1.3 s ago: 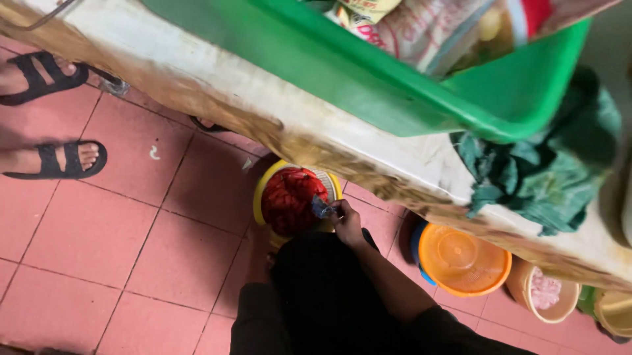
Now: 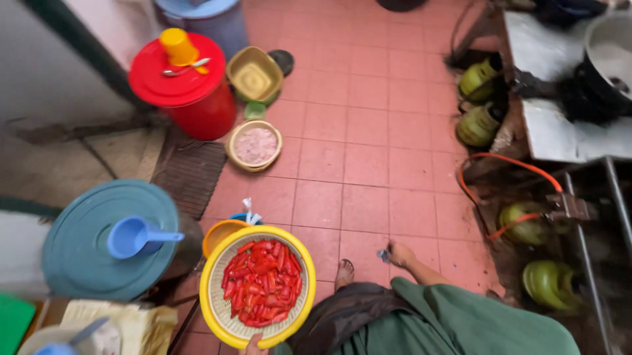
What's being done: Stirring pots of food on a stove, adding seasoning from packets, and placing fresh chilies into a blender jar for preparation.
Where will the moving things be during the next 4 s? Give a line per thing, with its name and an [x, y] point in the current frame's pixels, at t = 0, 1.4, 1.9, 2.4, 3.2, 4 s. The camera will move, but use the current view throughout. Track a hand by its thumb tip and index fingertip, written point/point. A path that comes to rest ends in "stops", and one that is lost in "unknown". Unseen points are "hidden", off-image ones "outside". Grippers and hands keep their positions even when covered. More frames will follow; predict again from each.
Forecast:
yellow colander of red chilies: [259, 286] outside outside outside outside outside
small blue seasoning packet: [384, 255] outside outside outside hidden hidden
left hand: [253, 339]/[245, 332] outside outside outside outside outside
right hand: [386, 252]/[389, 249] outside outside outside outside outside

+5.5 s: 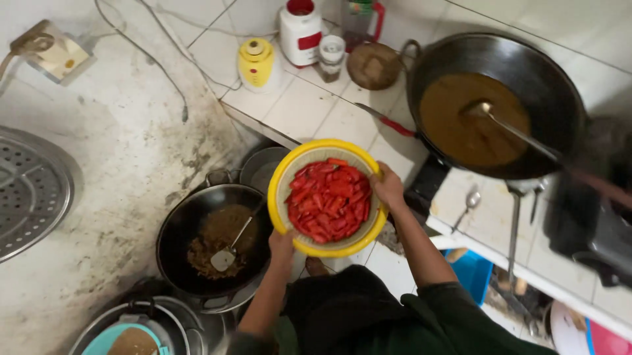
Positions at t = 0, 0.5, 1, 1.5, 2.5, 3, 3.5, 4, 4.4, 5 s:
yellow colander of red chilies: [329, 198] [347, 132] [343, 121] stops
gray power plug with cord: [185, 114] [185, 114] [185, 114] [121, 134] [28, 77] [27, 76] [24, 81] [39, 84] [40, 82] [51, 77]
left hand: [295, 228]/[293, 221] [323, 160]/[321, 163] [192, 119]/[193, 118] [140, 145]/[134, 147] [38, 98]/[24, 80] [37, 96]/[21, 78] [30, 99]/[18, 82] [46, 102]/[30, 87] [48, 99]/[29, 84] [54, 90]/[38, 76]
right hand: [370, 177]/[375, 165] [322, 119]/[320, 105] [302, 133]/[298, 128] [270, 129]/[265, 125] [251, 151]/[245, 148] [244, 153]/[240, 149] [93, 75]/[70, 44] [85, 69]/[69, 41] [88, 68]/[77, 44] [89, 68]/[79, 45]

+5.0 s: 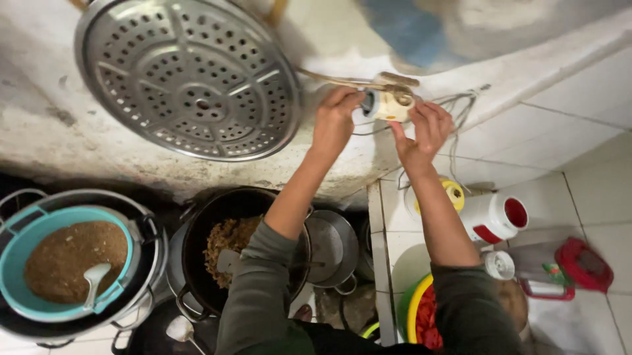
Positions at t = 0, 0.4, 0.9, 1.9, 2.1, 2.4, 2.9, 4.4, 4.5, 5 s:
left hand: [353, 105]/[362, 93] [358, 119]/[366, 102] [384, 106]/[382, 113] [421, 281]/[429, 272] [411, 338]/[424, 328] outside outside outside outside outside
right hand: [388, 119]/[410, 109] [422, 126]/[433, 104] [416, 118]/[421, 108] [438, 304]/[444, 300] [422, 345]/[433, 338] outside outside outside outside outside

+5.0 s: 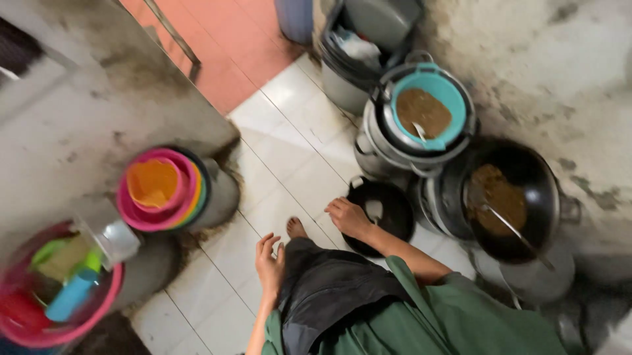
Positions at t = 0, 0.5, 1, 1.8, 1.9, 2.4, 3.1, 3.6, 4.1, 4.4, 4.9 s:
left hand: [280, 245]/[279, 237] [266, 89]/[254, 100] outside outside outside outside outside outside outside outside outside
right hand: [331, 214]/[327, 213] [298, 116]/[297, 112] outside outside outside outside outside outside outside outside outside

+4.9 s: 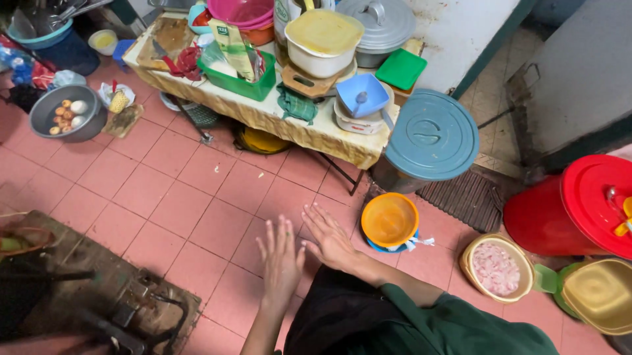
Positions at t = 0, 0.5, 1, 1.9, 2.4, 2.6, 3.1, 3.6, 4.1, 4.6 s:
clear blender jar with yellow handle: hidden outside [299, 2] outside outside outside [267, 42] [281, 95] [345, 159] [437, 187]
yellow blender lid: hidden outside outside outside outside outside [281, 8] [289, 67] [370, 149] [493, 174]
left hand: [301, 248]/[282, 221] [246, 134]/[225, 116] [200, 68]/[182, 46] [215, 50]/[200, 27] [225, 24]/[218, 8] [244, 41]/[238, 25] [253, 93]/[269, 82] [262, 120]/[277, 127] [327, 185]/[328, 188] [412, 205]/[409, 201]
right hand: [306, 245]/[304, 214] [294, 66]/[287, 43] [312, 24]/[322, 25] outside outside outside [290, 94]/[296, 96] [250, 129]/[267, 125] [323, 186]/[329, 178] [483, 204]/[495, 202]

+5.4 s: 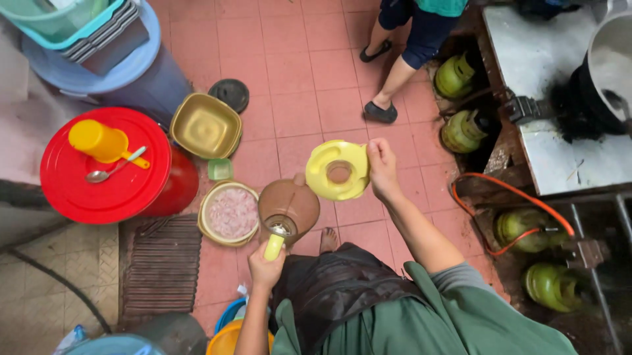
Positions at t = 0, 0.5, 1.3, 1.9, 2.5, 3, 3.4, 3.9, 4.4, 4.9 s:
clear blender jar with yellow handle: [287, 210] [247, 48] outside outside outside outside outside outside outside outside
yellow blender lid: [338, 171] outside outside outside outside outside outside outside outside outside
left hand: [285, 247]/[281, 243] [253, 84]/[247, 82] outside outside outside outside outside outside outside outside
right hand: [365, 145]/[360, 151] [325, 4]/[323, 1] outside outside outside outside outside outside outside outside

